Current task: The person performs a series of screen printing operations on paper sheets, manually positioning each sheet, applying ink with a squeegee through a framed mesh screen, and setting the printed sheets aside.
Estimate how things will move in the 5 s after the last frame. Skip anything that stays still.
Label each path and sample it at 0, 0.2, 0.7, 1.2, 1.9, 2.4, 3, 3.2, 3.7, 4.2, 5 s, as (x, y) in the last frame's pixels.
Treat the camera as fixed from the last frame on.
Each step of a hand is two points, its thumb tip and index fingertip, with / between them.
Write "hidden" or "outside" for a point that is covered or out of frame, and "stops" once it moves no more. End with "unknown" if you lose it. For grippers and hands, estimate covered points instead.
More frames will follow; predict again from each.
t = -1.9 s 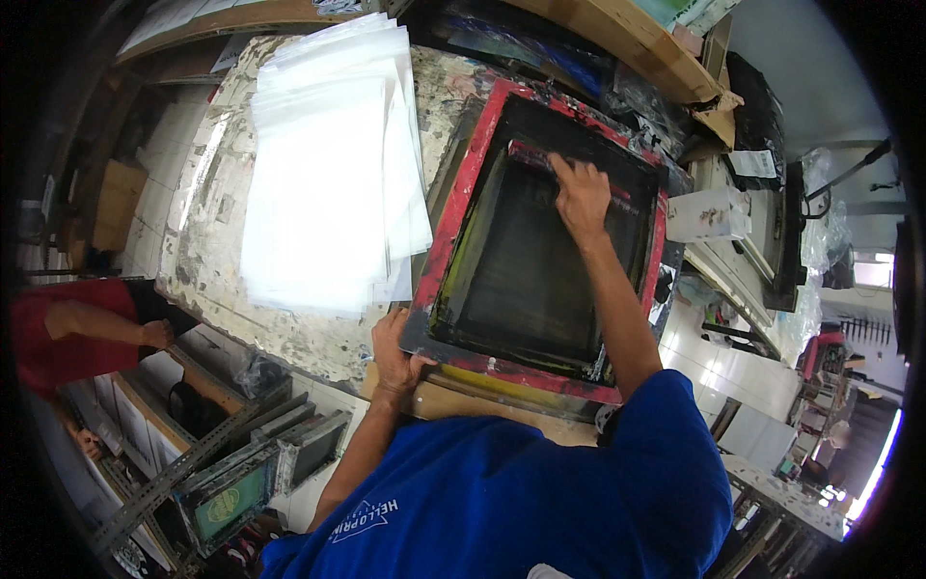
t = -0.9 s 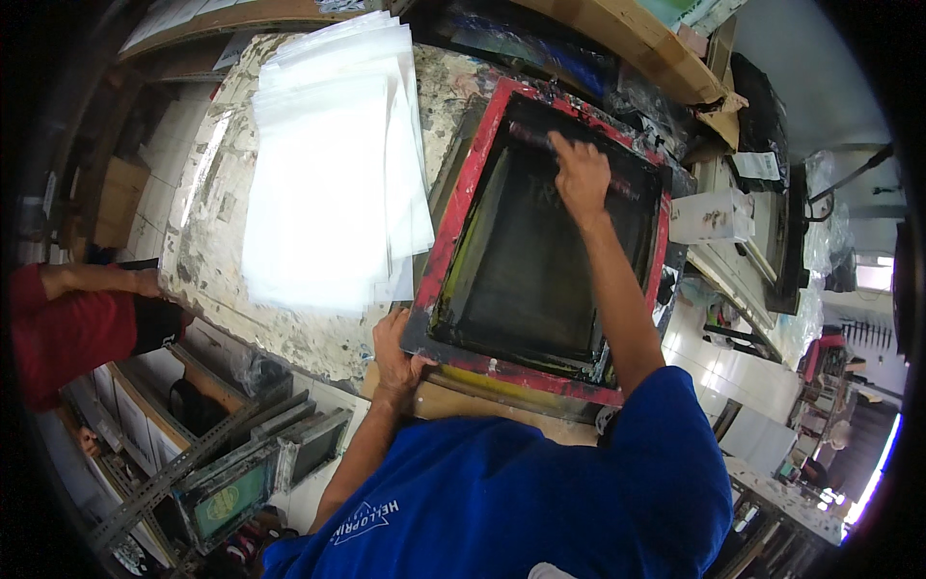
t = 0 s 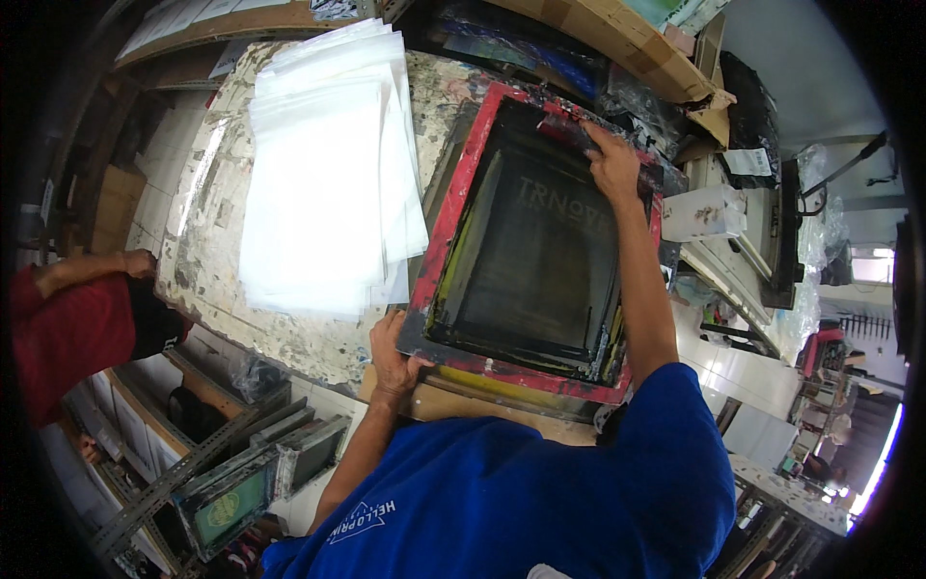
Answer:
red ink-stained squeegee: (598, 146) (578, 175) (579, 141) (580, 128) (571, 117) stops
left hand: (437, 359)/(402, 310) (436, 358)/(400, 311) (438, 360)/(401, 312) (433, 357)/(399, 310) (428, 338)/(397, 298) (419, 331)/(398, 300) (421, 373)/(383, 348) (408, 440)/(384, 422) (420, 495)/(401, 481) (411, 494)/(397, 484) (410, 486)/(401, 481)
right hand: (590, 152)/(584, 124) (568, 174)/(557, 145) (571, 144)/(563, 111) (577, 126)/(571, 85) (639, 392)/(651, 380) (609, 390)/(612, 380) (546, 454)/(548, 445) (486, 449)/(487, 438) (496, 371)/(518, 370) (507, 349)/(528, 345) (494, 363)/(524, 362)

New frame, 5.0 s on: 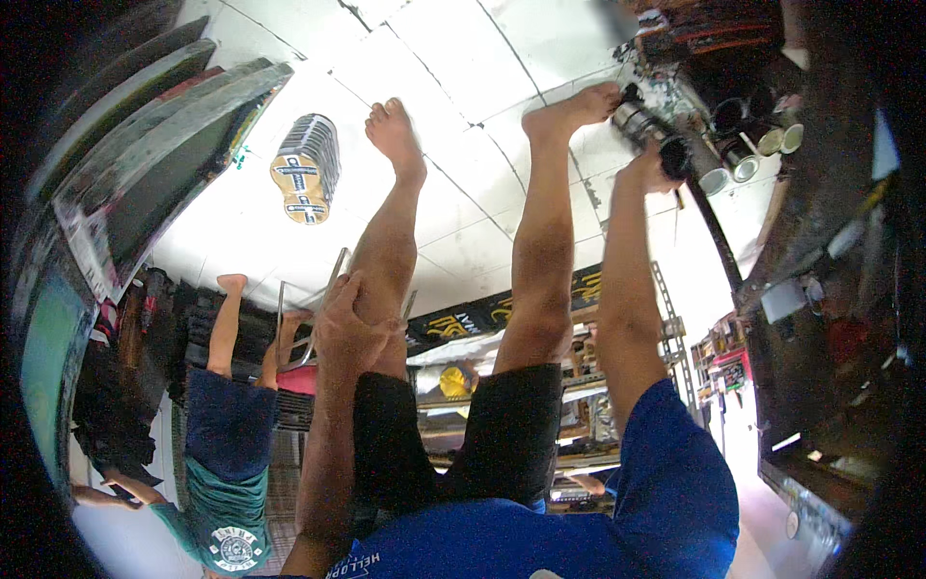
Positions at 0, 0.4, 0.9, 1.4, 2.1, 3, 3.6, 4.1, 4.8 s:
metal can of black ink: (651, 138) (635, 263) hidden hidden hidden hidden hidden hidden (630, 139)
left hand: (393, 310)/(366, 279) (391, 290)/(368, 260) (238, 255)/(213, 225) (264, 251)/(235, 215) (283, 299)/(259, 266) (266, 287)/(239, 250) (276, 295)/(246, 257) (328, 296)/(307, 249) (386, 315)/(348, 272)
right hand: (655, 129)/(683, 166) (583, 258)/(692, 266) unknown

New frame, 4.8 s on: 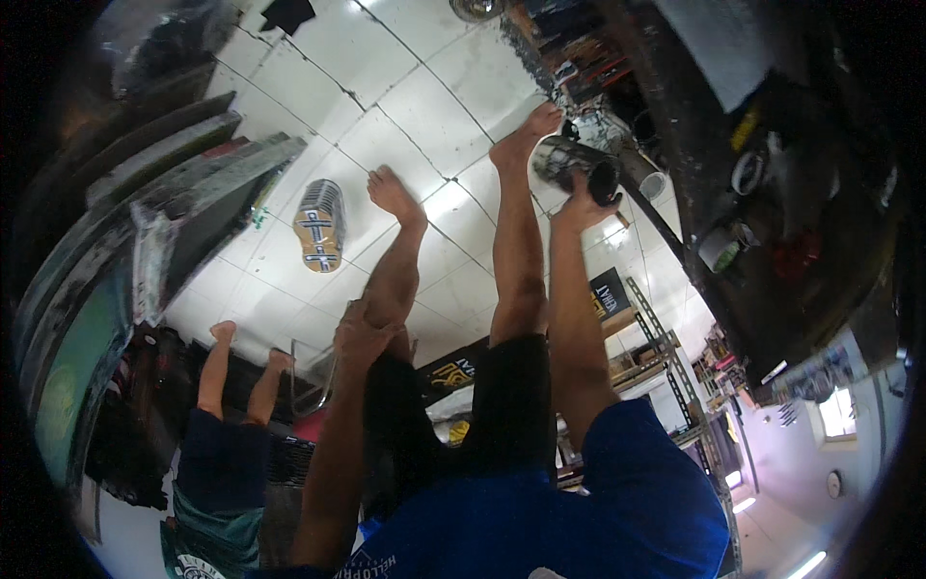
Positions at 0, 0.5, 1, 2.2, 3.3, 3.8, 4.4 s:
metal can of black ink: (576, 168) (618, 148) (620, 153) hidden hidden hidden hidden
small black rag: hidden hidden hidden (865, 305) (858, 286) (890, 331) hidden
left hand: (398, 327)/(365, 294) (389, 335)/(362, 296) (395, 297)/(368, 266) unknown
right hand: (578, 166)/(617, 187) (635, 143)/(642, 147) (602, 190)/(603, 178) (778, 359)/(791, 369) (846, 278)/(848, 282) (879, 323)/(882, 323) unknown

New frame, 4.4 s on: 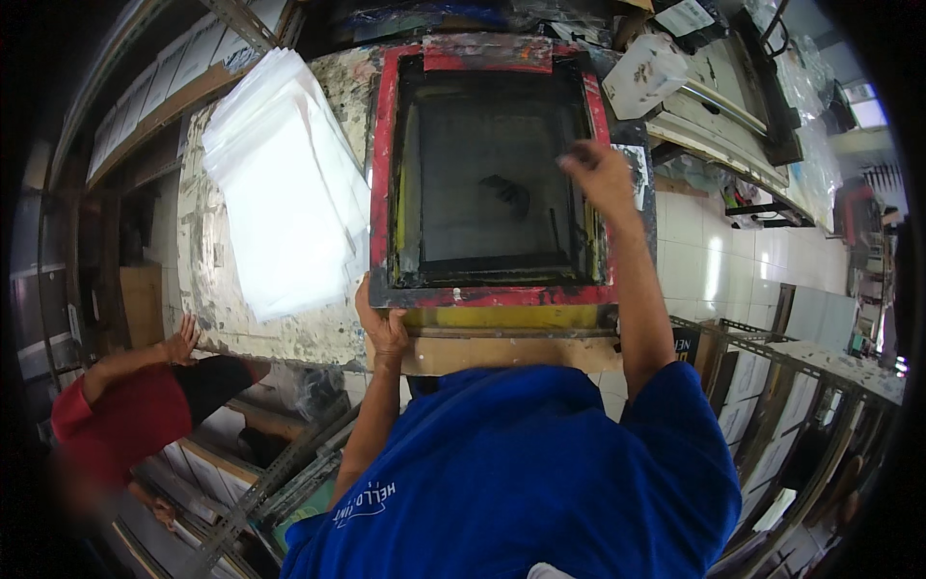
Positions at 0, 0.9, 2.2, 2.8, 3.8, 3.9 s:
small black rag: (506, 194) (506, 194) (506, 194) (508, 195) (476, 136) (450, 139)
white plastic solvent bottle: (644, 75) (615, 156) (652, 67) stops
right hand: (565, 156)/(575, 144) (612, 164)/(585, 128) (645, 61)/(677, 67) (532, 197)/(513, 179) (460, 142)/(475, 113) (438, 147)/(449, 117)

